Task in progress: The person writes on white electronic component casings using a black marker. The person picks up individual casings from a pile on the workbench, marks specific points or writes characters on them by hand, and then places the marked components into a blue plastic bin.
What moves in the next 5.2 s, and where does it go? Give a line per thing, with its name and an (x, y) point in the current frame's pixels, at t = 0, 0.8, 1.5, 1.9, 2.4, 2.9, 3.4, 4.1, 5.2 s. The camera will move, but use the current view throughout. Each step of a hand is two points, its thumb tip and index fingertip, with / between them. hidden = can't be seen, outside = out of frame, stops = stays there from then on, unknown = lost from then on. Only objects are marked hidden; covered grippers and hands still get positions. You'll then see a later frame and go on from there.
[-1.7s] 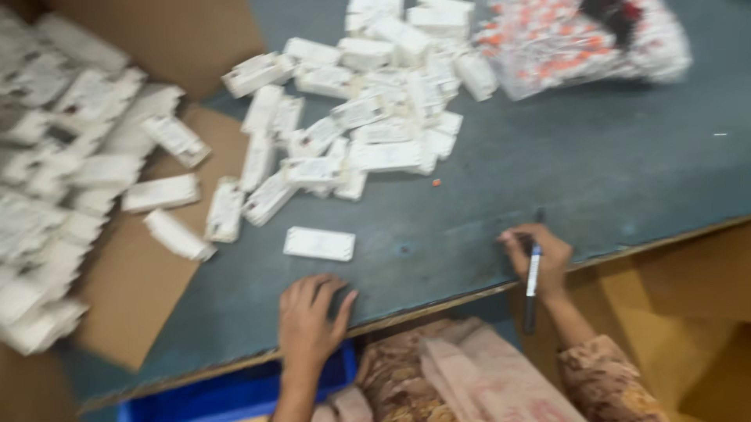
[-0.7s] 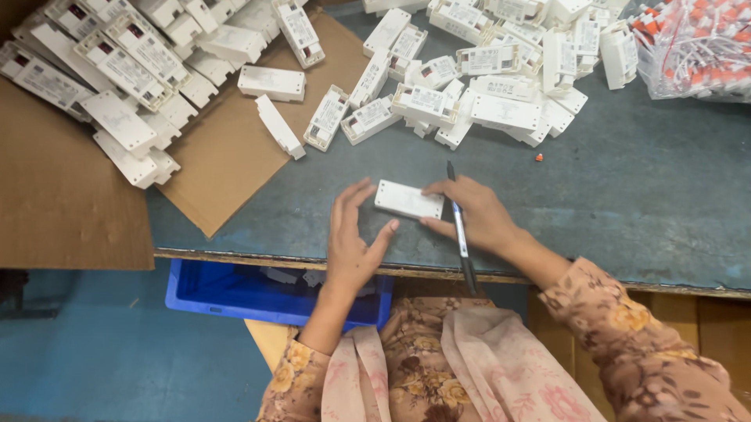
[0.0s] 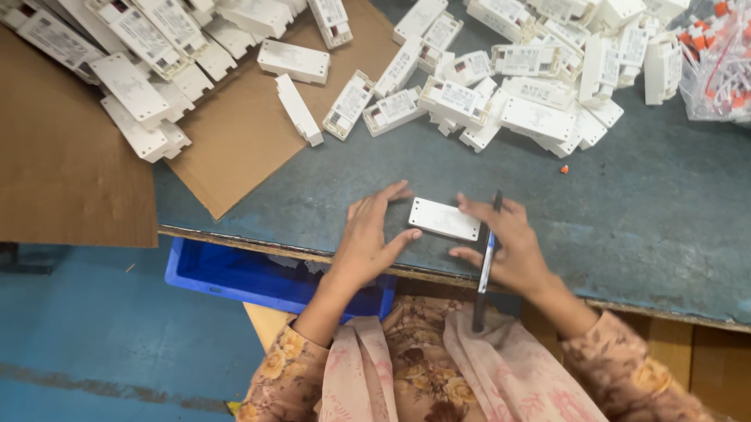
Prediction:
black marker pen: (487, 261) (474, 277) (475, 278) (477, 281) (480, 280) (479, 274) (480, 272) (489, 241) (513, 254)
white plastic casing: (445, 219) (428, 244) (429, 244) (433, 245) (432, 245) (430, 243) (428, 245) (425, 245) (413, 234)
white plastic casing: (349, 104) (387, 110) (376, 109) (373, 132) (392, 149) (398, 140) (423, 191) (419, 190) (421, 174)
white plastic casing: (394, 111) (394, 111) (412, 133) (394, 146) (413, 171) (418, 165) (426, 219) (421, 216) (413, 200)
left hand: (416, 231)/(399, 178) (383, 136)/(371, 92) (411, 136)/(360, 86) (388, 162)/(356, 112) (368, 123)/(403, 148) (405, 187)/(376, 116) (422, 230)/(428, 173) (386, 216)/(376, 169) (396, 259)/(404, 195)
right hand: (456, 252)/(466, 208) (443, 262)/(451, 230) (443, 263)/(452, 234) (446, 265)/(455, 237) (447, 265)/(456, 237) (447, 261)/(457, 234) (449, 257)/(468, 234) (470, 201)/(465, 175) (419, 245)/(433, 243)

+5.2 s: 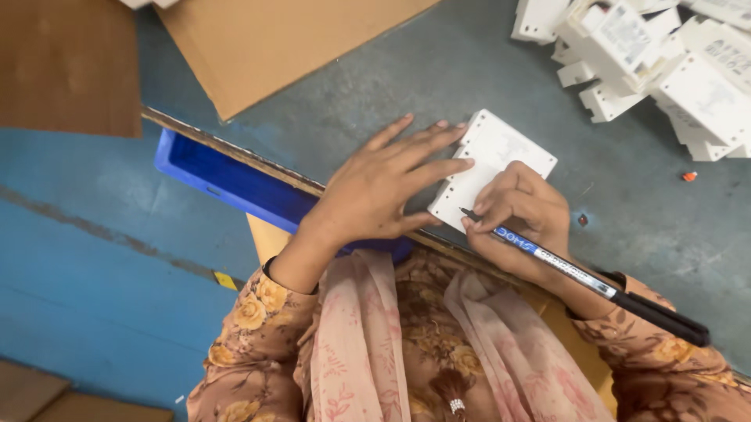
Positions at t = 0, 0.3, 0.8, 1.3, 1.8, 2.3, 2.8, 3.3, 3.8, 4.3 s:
black marker pen: (583, 277) (584, 287) (585, 291) (584, 291) (592, 292) (587, 292) (589, 294) (587, 289) (609, 277) (609, 256)
left hand: (429, 225)/(469, 156) (434, 224)/(472, 169) (438, 224)/(476, 171) stops
right hand: (465, 221)/(485, 227) (466, 227)/(485, 229) (465, 227)/(485, 229) (464, 228)/(484, 229) (468, 233)/(486, 233) (467, 227)/(487, 229) (468, 227)/(488, 231) (470, 221)/(490, 226) (481, 221)/(502, 225) (482, 202)/(504, 201)

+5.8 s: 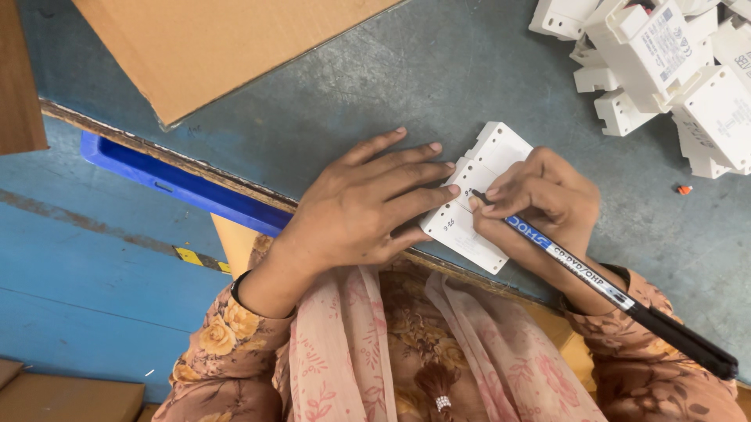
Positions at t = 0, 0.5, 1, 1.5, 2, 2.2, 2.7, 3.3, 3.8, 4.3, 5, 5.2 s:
black marker pen: (603, 282) (614, 281) (612, 278) (638, 246) (631, 246) (631, 244) (632, 247) (633, 247) (632, 240) (672, 221) (636, 287) (626, 282)
white plastic casing: (467, 238) (467, 238) (467, 239) (467, 240) (467, 240) (467, 240) (466, 240) (465, 240) (466, 239) (465, 237) (310, 349) (303, 248)
white plastic casing: (519, 155) (519, 155) (519, 156) (515, 165) (514, 164) (514, 164) (515, 164) (514, 164) (515, 165) (516, 164) (358, 293) (319, 215)
white plastic casing: (492, 200) (492, 201) (491, 200) (491, 206) (490, 206) (490, 206) (490, 205) (490, 206) (490, 206) (491, 204) (333, 320) (316, 234)
left hand: (432, 236)/(450, 195) (430, 237)/(450, 195) (429, 239)/(452, 191) (431, 257)/(473, 161) (429, 250)/(472, 162) (429, 249)/(472, 162) (428, 247)/(472, 163) (428, 250)/(473, 164) (428, 249)/(474, 162) (429, 252)/(484, 153) (298, 385)/(371, 262) (309, 266)/(318, 201)
right hand: (474, 206)/(498, 211) (479, 205)/(502, 210) (481, 201)/(505, 207) (507, 186)/(526, 183) (500, 186)/(521, 184) (500, 184)/(521, 184) (505, 185)/(526, 185) (504, 181)/(526, 183) (506, 175)/(527, 179) (548, 155)/(572, 162) (585, 219)/(599, 233) (565, 216)/(580, 229)

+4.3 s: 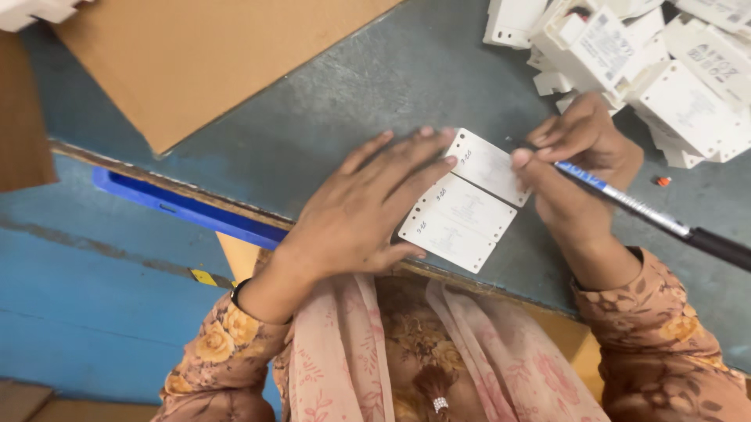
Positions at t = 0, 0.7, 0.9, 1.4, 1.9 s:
black marker pen: (643, 211) (629, 280) (618, 276) (625, 315) (565, 304)
white plastic casing: (447, 239) (304, 353) (302, 260) hidden hidden
white plastic casing: (489, 166) (346, 298) (316, 227) hidden hidden
white plastic casing: (469, 206) (324, 325) (315, 245) hidden hidden
left hand: (416, 256)/(456, 158) (293, 388)/(358, 268) (309, 277)/(315, 214) (464, 314)/(507, 255) (507, 138)/(564, 84)
right hand: (521, 156)/(544, 161) (572, 216)/(588, 228) (553, 214)/(567, 226) (610, 266)/(580, 236) (551, 244)/(545, 240)

